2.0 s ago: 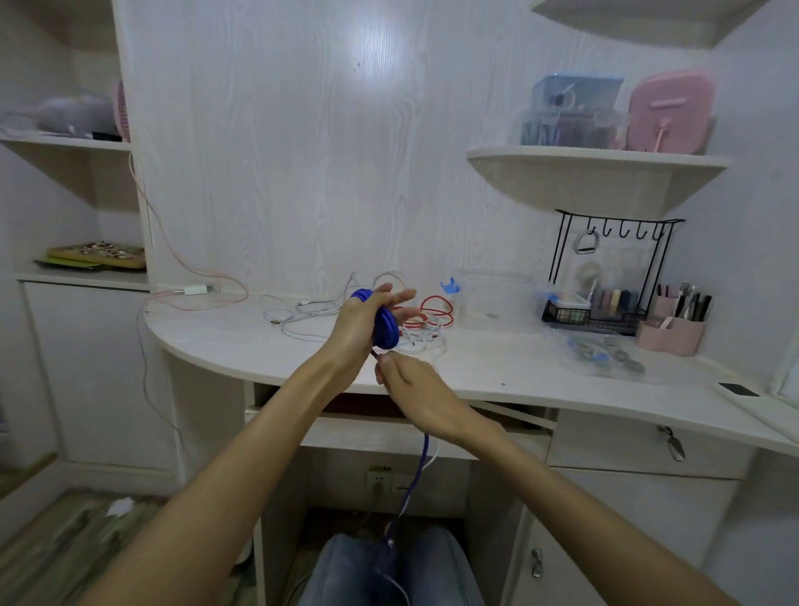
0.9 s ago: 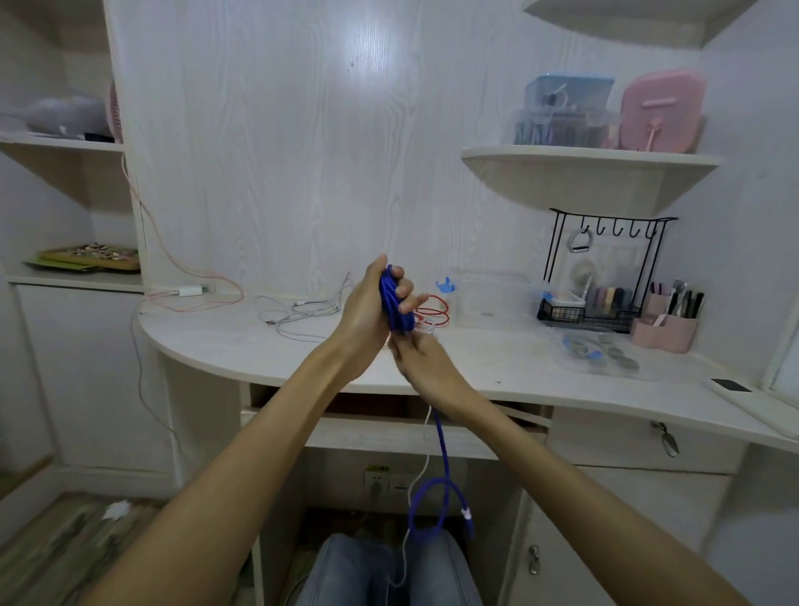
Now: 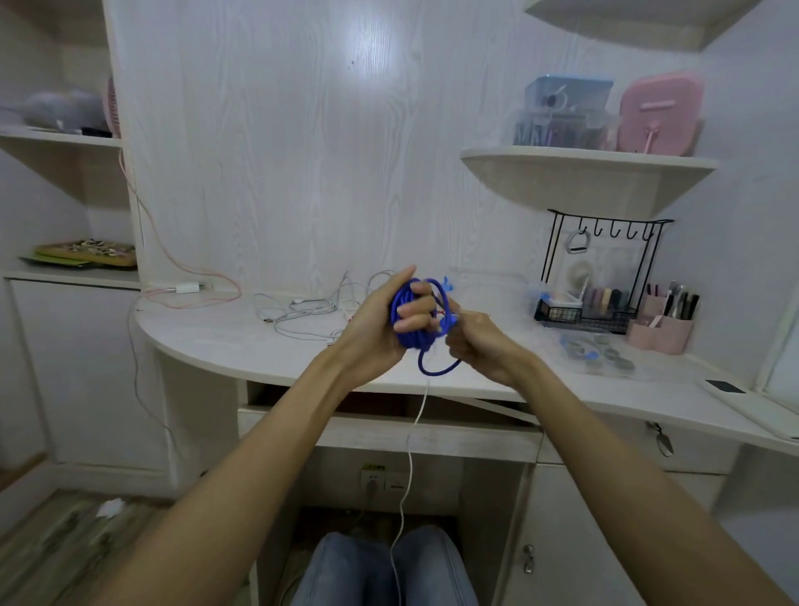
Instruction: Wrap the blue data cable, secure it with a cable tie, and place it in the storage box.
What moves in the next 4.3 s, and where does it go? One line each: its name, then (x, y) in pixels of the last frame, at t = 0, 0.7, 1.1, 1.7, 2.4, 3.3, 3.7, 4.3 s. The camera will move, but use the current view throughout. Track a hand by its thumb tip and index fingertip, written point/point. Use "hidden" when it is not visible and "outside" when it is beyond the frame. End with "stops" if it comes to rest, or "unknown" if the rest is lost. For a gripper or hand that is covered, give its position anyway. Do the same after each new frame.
blue data cable: (416, 319) (397, 372) (416, 345) (404, 335) (448, 328) (504, 313) (489, 305) (478, 298)
grey cable tie: hidden hidden hidden hidden hidden hidden (593, 337) (561, 285)
left hand: (416, 268)/(417, 293) (420, 328)/(425, 374) (423, 296)/(393, 335) (398, 286)/(377, 337) (457, 288)/(457, 329) (520, 291)/(503, 307) (496, 282)/(487, 297) (482, 274)/(465, 288)
right hand: (433, 295)/(441, 327) (414, 344)/(440, 369) (434, 295)/(462, 336) (405, 315)/(387, 326) (443, 321)/(434, 324) (510, 317)/(496, 311) (577, 325)/(582, 329) (556, 277)/(557, 280)

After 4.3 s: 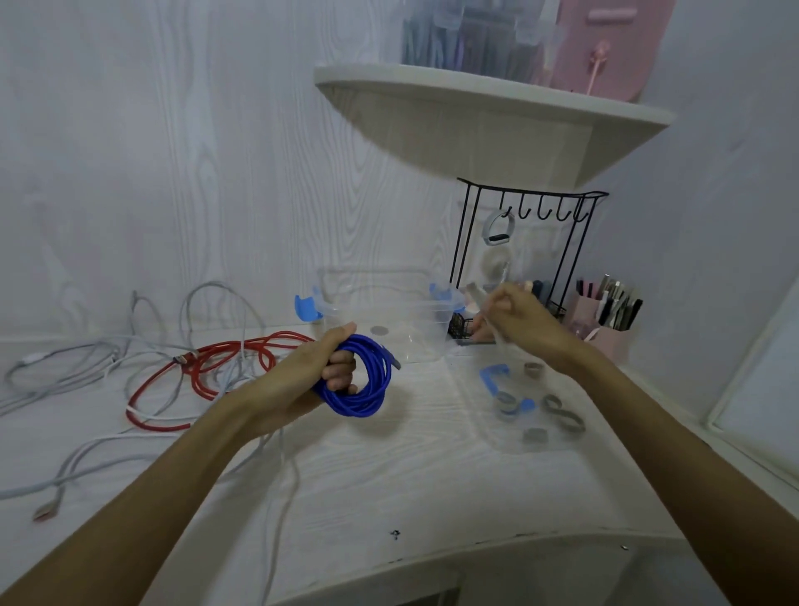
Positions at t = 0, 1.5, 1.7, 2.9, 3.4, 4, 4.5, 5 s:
blue data cable: (356, 376) (420, 402) (427, 405) (416, 376) (403, 382) (371, 391) (341, 403) (339, 409)
grey cable tie: (506, 404) (506, 404) (508, 400) (440, 354) (437, 349) (408, 411) (372, 387) (410, 358)
grey cable tie: (487, 312) (496, 382) (496, 382) (496, 382) (496, 382) hidden hidden hidden
left hand: (360, 322)/(329, 360) (427, 351)/(408, 396) (433, 357)/(421, 396) (430, 364)/(431, 377) (431, 377)/(411, 376) (395, 395)/(371, 391) (379, 411)/(352, 401) (351, 334)/(326, 394)
right hand: (482, 306)/(484, 311) (518, 368)/(520, 369) (509, 408)/(513, 396) (464, 363)/(456, 348) (458, 341)/(446, 340) (393, 393)/(400, 394) (367, 399)/(373, 390) (392, 350)/(404, 361)

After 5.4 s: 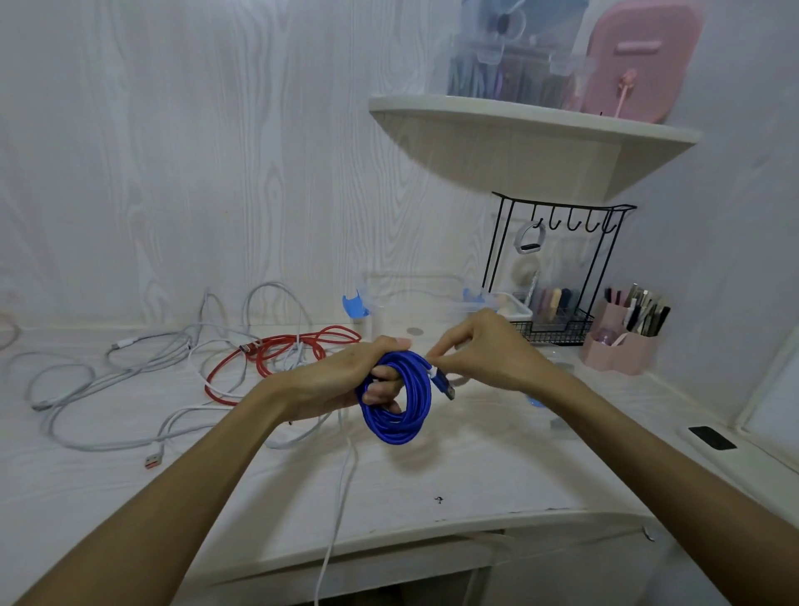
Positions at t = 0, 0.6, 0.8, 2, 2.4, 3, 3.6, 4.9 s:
blue data cable: (396, 397) (369, 414) (379, 413) (386, 400) (389, 395) (392, 414) (403, 421) (397, 434)
grey cable tie: (433, 367) (439, 390) (445, 401) (394, 391) (445, 399) (407, 406) (421, 413) (423, 405)
left hand: (411, 340)/(378, 372) (401, 360)/(352, 385) (411, 357)/(363, 383) (405, 338)/(377, 380) (406, 333)/(377, 373) (403, 336)/(384, 391) (438, 357)/(421, 381) (425, 375)/(428, 401)
right hand: (422, 361)/(423, 366) (429, 384)/(412, 392) (420, 391)/(403, 398) (421, 384)/(407, 394) (426, 389)/(400, 396) (411, 396)/(394, 413) (415, 382)/(408, 409) (406, 413)/(389, 438)

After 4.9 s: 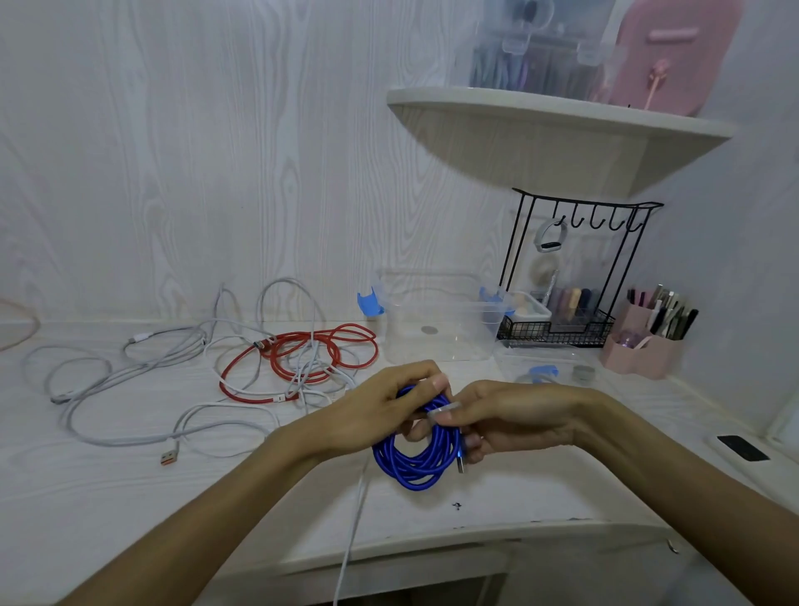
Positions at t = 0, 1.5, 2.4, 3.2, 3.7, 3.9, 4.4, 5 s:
blue data cable: (417, 440) (397, 385) (394, 374) (403, 381) (402, 387) (406, 377) (405, 378) (427, 383)
grey cable tie: (443, 410) (418, 340) (393, 361) (410, 372) (420, 364) (418, 373) (405, 374) (427, 379)
left hand: (447, 378)/(448, 405) (395, 337)/(410, 338) (384, 322)/(398, 341) (390, 343)/(408, 344) (405, 351)/(413, 346) (405, 341)/(416, 337) (394, 338)/(412, 336) (357, 325)/(381, 344)
right hand: (427, 418)/(409, 443) (411, 339)/(403, 342) (400, 439)/(391, 411) (400, 358)/(411, 378) (415, 351)/(410, 357) (410, 360)/(408, 376) (397, 358)/(426, 342) (428, 371)/(437, 359)

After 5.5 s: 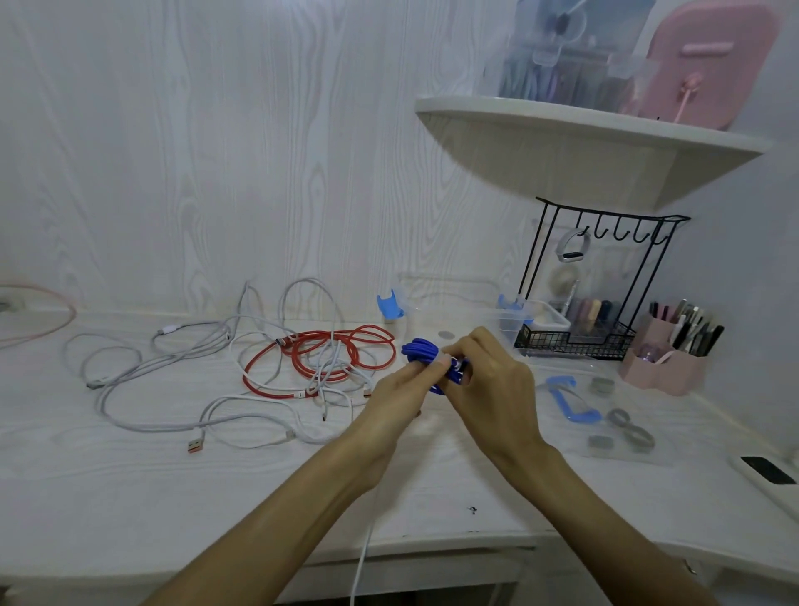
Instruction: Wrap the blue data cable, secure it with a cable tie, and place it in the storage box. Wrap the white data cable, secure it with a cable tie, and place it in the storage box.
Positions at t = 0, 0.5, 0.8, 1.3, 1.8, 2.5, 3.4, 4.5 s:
blue data cable: (432, 362) (425, 351) (420, 377) (423, 384) (422, 399) (419, 366) (458, 270) (434, 333)
grey cable tie: (437, 364) (426, 345) (420, 359) (417, 380) (414, 378) (438, 356) (471, 256) hidden
left hand: (447, 350)/(453, 355) (413, 342)/(436, 344) (410, 354)/(431, 362) (431, 376)/(433, 381) (435, 388)/(435, 398) (431, 346)/(427, 346) (443, 248)/(441, 269) (392, 303)/(393, 304)
right hand: (437, 374)/(448, 359) (450, 334)/(433, 337) (438, 369)/(436, 376) (414, 358)/(425, 378) (413, 343)/(431, 389) (439, 347)/(434, 335) (474, 246)/(461, 241) (436, 282)/(424, 285)

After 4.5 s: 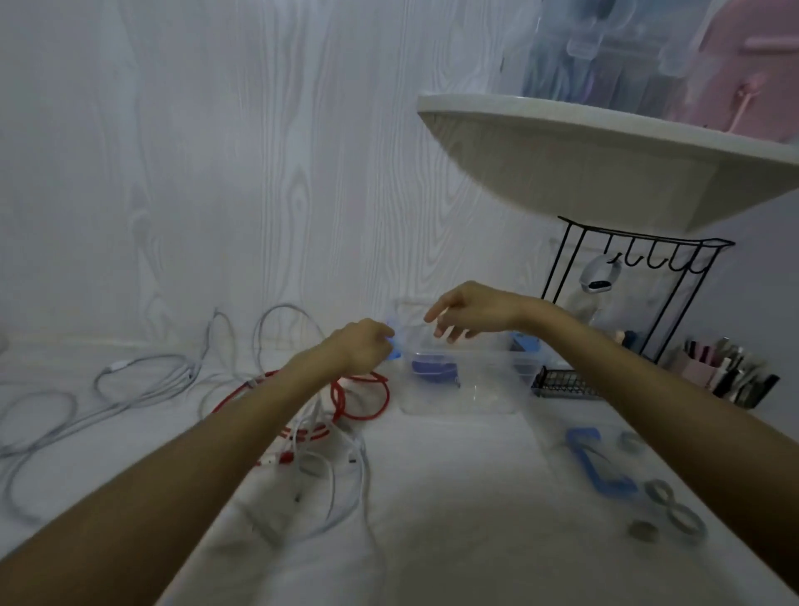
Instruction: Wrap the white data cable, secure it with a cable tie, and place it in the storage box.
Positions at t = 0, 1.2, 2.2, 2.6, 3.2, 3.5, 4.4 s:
white data cable: (366, 500) (454, 268) (342, 497) (422, 539) hidden outside outside
left hand: (385, 346)/(387, 343) (294, 321)/(267, 259) (295, 478)/(284, 538) outside unknown
right hand: (440, 321)/(425, 322) (480, 293)/(483, 314) (269, 443)/(288, 544) (580, 453)/(605, 557) unknown

